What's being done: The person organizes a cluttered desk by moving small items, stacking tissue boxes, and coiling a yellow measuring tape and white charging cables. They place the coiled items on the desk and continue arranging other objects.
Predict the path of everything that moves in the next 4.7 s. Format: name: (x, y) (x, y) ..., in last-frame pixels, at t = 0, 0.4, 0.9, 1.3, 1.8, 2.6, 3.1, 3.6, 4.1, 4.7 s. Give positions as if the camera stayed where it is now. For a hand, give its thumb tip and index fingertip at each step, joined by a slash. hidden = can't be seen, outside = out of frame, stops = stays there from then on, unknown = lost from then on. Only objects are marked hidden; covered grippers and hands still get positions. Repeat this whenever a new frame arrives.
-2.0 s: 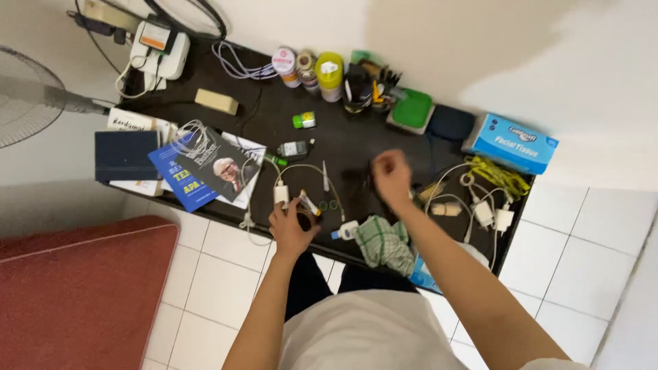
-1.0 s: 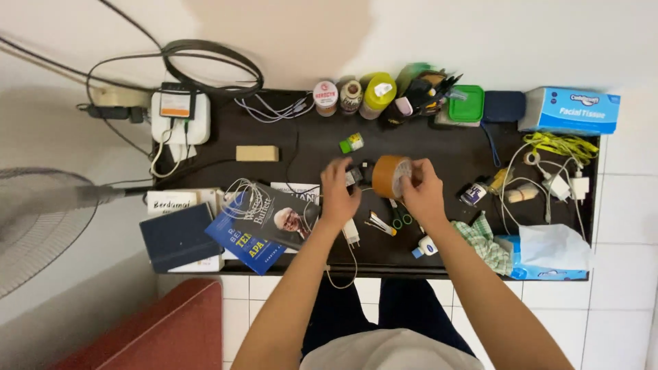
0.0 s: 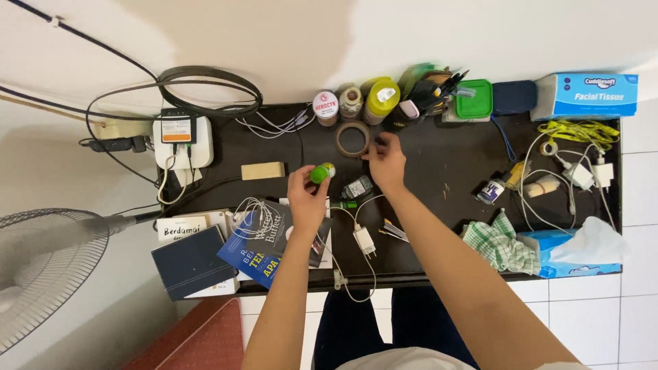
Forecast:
small bottle with wide green cap: (322, 173) (331, 177) (364, 180) (367, 183) (356, 170) (329, 131) stops
small clear bottle with dark cap: (357, 188) (356, 192) (419, 176) (387, 138) (386, 126) stops
dark bottle with purple and white label: (490, 191) (490, 191) (490, 191) (490, 191) (490, 191) (490, 191) (490, 195) (433, 191) (395, 179) (356, 133)
left hand: (326, 178)/(313, 167) (337, 180)/(328, 169) (372, 184)/(366, 171) (373, 186)/(369, 174) (363, 174)/(354, 162) (337, 140)/(322, 119) (405, 208)/(402, 196) (446, 197)/(436, 200) (389, 189)/(387, 174) (348, 153)/(344, 155)
right hand: (372, 149)/(381, 136) (368, 203)/(356, 187) (412, 181)/(422, 170) (382, 141)/(391, 128) (400, 155)/(405, 142) (363, 165)/(367, 141) (491, 190)/(497, 177) (445, 204)/(458, 189) (394, 185)/(398, 169) (359, 141)/(365, 128)

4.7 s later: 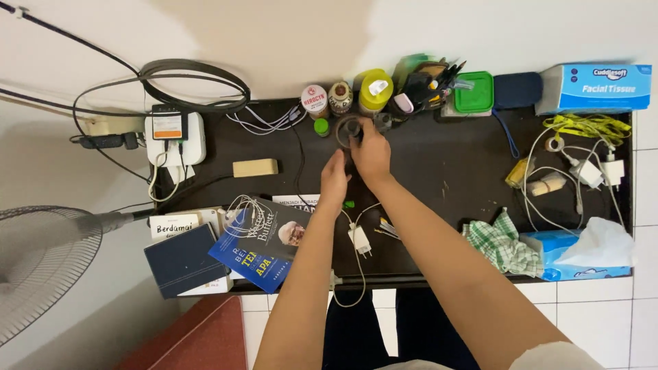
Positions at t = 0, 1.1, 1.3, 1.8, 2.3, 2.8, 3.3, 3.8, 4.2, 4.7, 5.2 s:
white bottle with blue cap: hidden (456, 232) (446, 216) (390, 171) (349, 137) stops
slim bottle with small green cap: (347, 205) (347, 205) (347, 205) (347, 205) (342, 203) (338, 186) (370, 186) (409, 148) (378, 136) stops
small yellow and white tube: (388, 227) (388, 227) (388, 227) (388, 227) (388, 227) (388, 227) (388, 227) (388, 227) (388, 227) (394, 228) (408, 201)
left hand: (341, 149)/(338, 152) (474, 240)/(459, 223) (450, 217)/(448, 218) (377, 198)/(370, 185) (340, 208)/(336, 198) (338, 195)/(333, 186) (371, 195)/(366, 191) (351, 203)/(344, 188) (367, 222)/(367, 213) (391, 241)/(393, 222) (423, 204)/(397, 185)
right hand: (354, 137)/(360, 123) (466, 222)/(460, 224) (458, 218)/(456, 213) (391, 181)/(400, 173) (352, 144)/(350, 133) (362, 151)/(356, 144) (365, 191)/(368, 182) (405, 151)/(408, 142) (375, 140)/(379, 133) (398, 217)/(396, 211) (415, 220)/(412, 208)

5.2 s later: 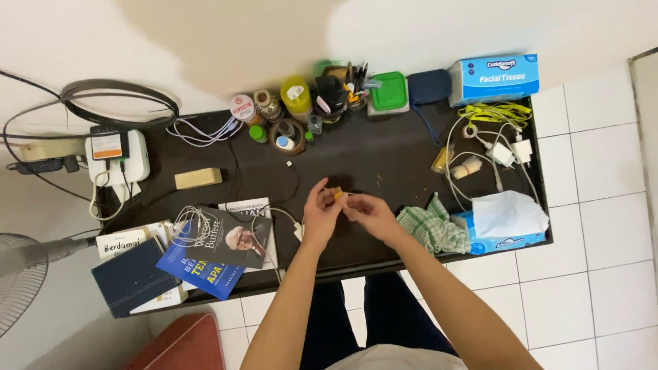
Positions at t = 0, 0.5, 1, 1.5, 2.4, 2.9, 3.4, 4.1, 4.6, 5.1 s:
small yellow and white tube: (337, 195) (376, 110) (350, 97) hidden hidden hidden hidden hidden hidden hidden
green and white checked cloth: (434, 227) (434, 227) (434, 227) (434, 227) (472, 202) (405, 205) stops
amber bottle with black cap: (442, 158) (442, 158) (442, 158) (442, 158) (442, 158) (442, 158) (439, 155) (405, 168) (321, 152) (293, 138)
left hand: (346, 196)/(326, 182) (369, 150)/(349, 145) (369, 165)/(359, 161) (372, 180)/(362, 172) (406, 243)/(410, 219) (398, 240)/(396, 244) (416, 211)/(412, 207) (419, 167)/(411, 161) (313, 182)/(299, 170) (278, 144)/(260, 142)
right hand: (343, 211)/(341, 201) (369, 115)/(382, 112) (355, 99)/(360, 90) (378, 120)/(372, 110) (482, 194)/(485, 183) (421, 195)/(416, 190) (443, 174)/(444, 160) (429, 166)/(421, 159) (318, 157)/(323, 144) (282, 140)/(281, 134)

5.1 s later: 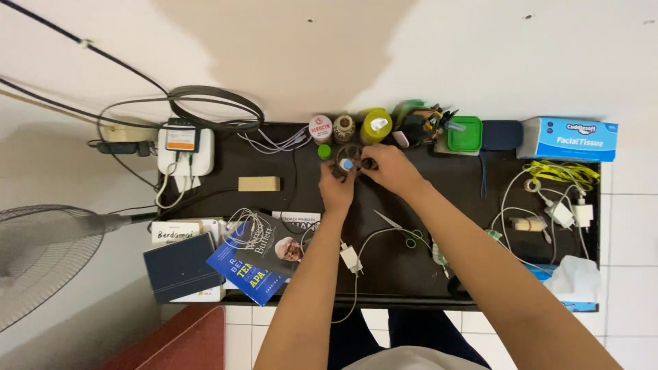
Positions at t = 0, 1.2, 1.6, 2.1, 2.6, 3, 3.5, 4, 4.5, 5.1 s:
green and white checked cloth: (442, 252) (442, 252) (442, 252) (442, 252) (472, 251) (438, 260) (459, 250) (490, 249) (481, 255) (443, 248)
yellow measuring tape: (563, 173) (563, 173) (563, 173) (563, 173) (563, 173) (563, 173) (563, 173) (552, 176) (518, 199) (551, 203)
white charger with cable: (561, 215) (561, 215) (561, 215) (561, 215) (561, 215) (561, 215) (562, 214) (556, 220) (530, 241) (527, 247)
white charger with cable: (583, 215) (583, 215) (583, 215) (583, 215) (583, 215) (583, 215) (583, 215) (583, 215) (564, 222) (542, 230)
beige bandage roll: (528, 224) (528, 224) (528, 224) (528, 224) (528, 224) (528, 224) (528, 224) (528, 224) (491, 240) (465, 245)
thin black USB cable: (346, 202) (346, 202) (346, 202) (350, 199) (354, 222) stops
left hand: (352, 168)/(332, 162) (349, 171)/(341, 165) (325, 187)/(324, 177) (356, 202)/(345, 186) (376, 249)/(377, 241) (438, 283)/(429, 245) (462, 264)/(457, 252) (503, 262)/(500, 242) (504, 263)/(502, 241) (452, 249)/(446, 231)
right hand: (362, 168)/(362, 161) (359, 169)/(358, 160) (375, 178)/(364, 167) (380, 228)/(379, 226) (428, 247)/(431, 220) (446, 253)/(443, 239) (571, 216)/(573, 204) (555, 199)/(561, 179) (544, 225)/(536, 211) (557, 234)/(562, 223)

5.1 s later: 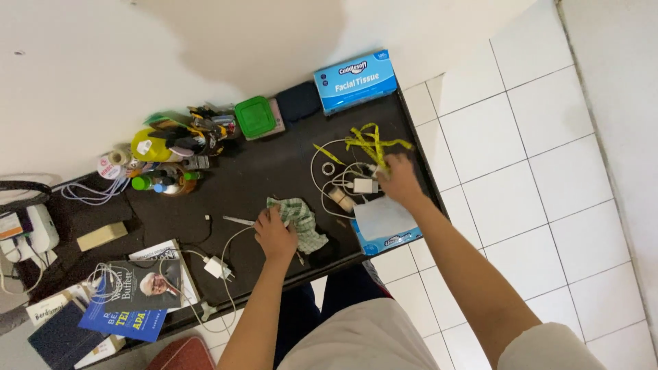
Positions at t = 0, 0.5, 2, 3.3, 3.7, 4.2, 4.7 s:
open blue tissue pack: (386, 224) (388, 222) (321, 243) (388, 62) (372, 68) (366, 62) (358, 65)
yellow measuring tape: (369, 145) (362, 145) (362, 145) (362, 145) (362, 145) (362, 145) (353, 137)
white charger with cable: (376, 172) (363, 182) stops
left hand: (290, 224)/(277, 210) (372, 231)/(358, 240) (246, 272)/(266, 220) (403, 158)/(378, 148) (373, 143)/(346, 139) (363, 93)/(326, 86) (366, 177)/(347, 162)
right hand: (378, 173)/(384, 160) (414, 190)/(415, 188) (346, 303)/(376, 238) (417, 84)/(430, 25) (409, 89)/(416, 59) (409, 77)/(400, 51) (373, 138)/(361, 127)

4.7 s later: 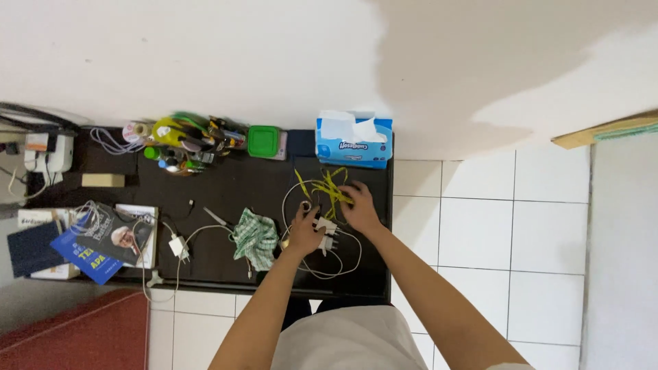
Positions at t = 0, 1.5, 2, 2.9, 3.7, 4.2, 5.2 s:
yellow measuring tape: (330, 190) (350, 221) (350, 221) (350, 221) (350, 221) (346, 211) (265, 257)
small white tape roll: hidden (278, 254) (173, 245) (157, 160) (163, 161) (163, 161) hidden
left hand: (325, 228)/(317, 208) (272, 238)/(281, 253) (161, 242)/(179, 249) (145, 215)/(156, 211) (178, 218)/(188, 213) (290, 249)/(293, 238) (211, 265)/(220, 256)
right hand: (344, 199)/(339, 185) (285, 266)/(278, 245) (165, 244)/(175, 236) (151, 165)/(154, 155) (167, 181)/(163, 176) (333, 223)/(359, 209) (286, 299)/(275, 292)

